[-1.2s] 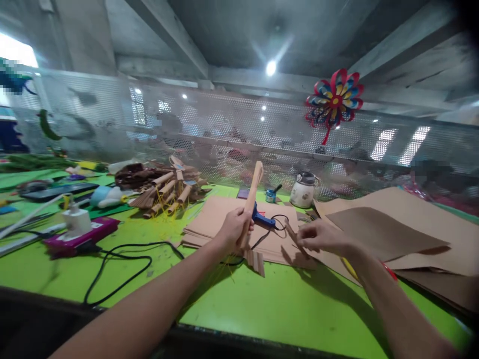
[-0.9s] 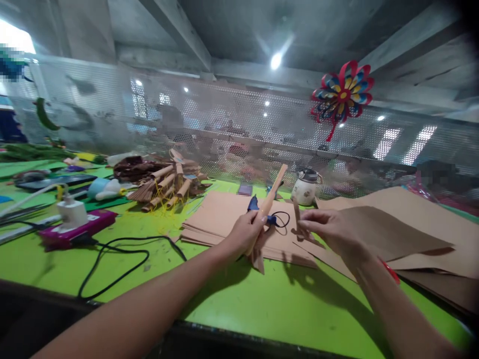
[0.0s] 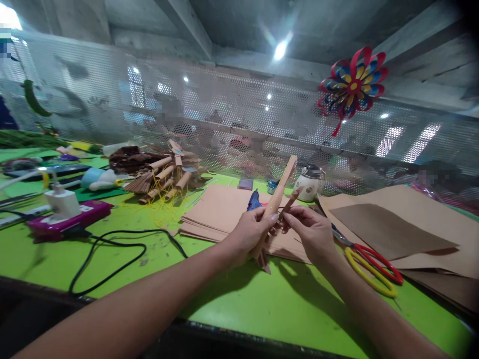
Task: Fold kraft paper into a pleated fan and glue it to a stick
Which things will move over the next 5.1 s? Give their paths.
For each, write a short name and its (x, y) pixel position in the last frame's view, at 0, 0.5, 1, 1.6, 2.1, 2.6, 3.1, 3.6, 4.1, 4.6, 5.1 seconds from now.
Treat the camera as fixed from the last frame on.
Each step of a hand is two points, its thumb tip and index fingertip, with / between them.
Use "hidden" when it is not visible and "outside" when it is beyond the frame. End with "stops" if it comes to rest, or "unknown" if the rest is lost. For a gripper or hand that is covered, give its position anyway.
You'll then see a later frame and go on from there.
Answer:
long folded kraft paper strip: (274, 204) (274, 203) (273, 204) (283, 211) stops
short brown kraft paper stick: (287, 207) (284, 206) (289, 209) (306, 201) (303, 202) (299, 205) (297, 205) (297, 203) (296, 203) (296, 203) (294, 199)
left hand: (283, 218)/(284, 220) (276, 227)/(281, 220) (278, 227)/(278, 222) (278, 224)/(280, 233) (280, 217)/(281, 237) (282, 219)/(278, 234) stops
right hand: (285, 216)/(285, 216) (275, 224)/(279, 223) (280, 220)/(282, 222) (293, 215)/(292, 212) (290, 216)/(288, 214) (287, 217)/(288, 219) stops

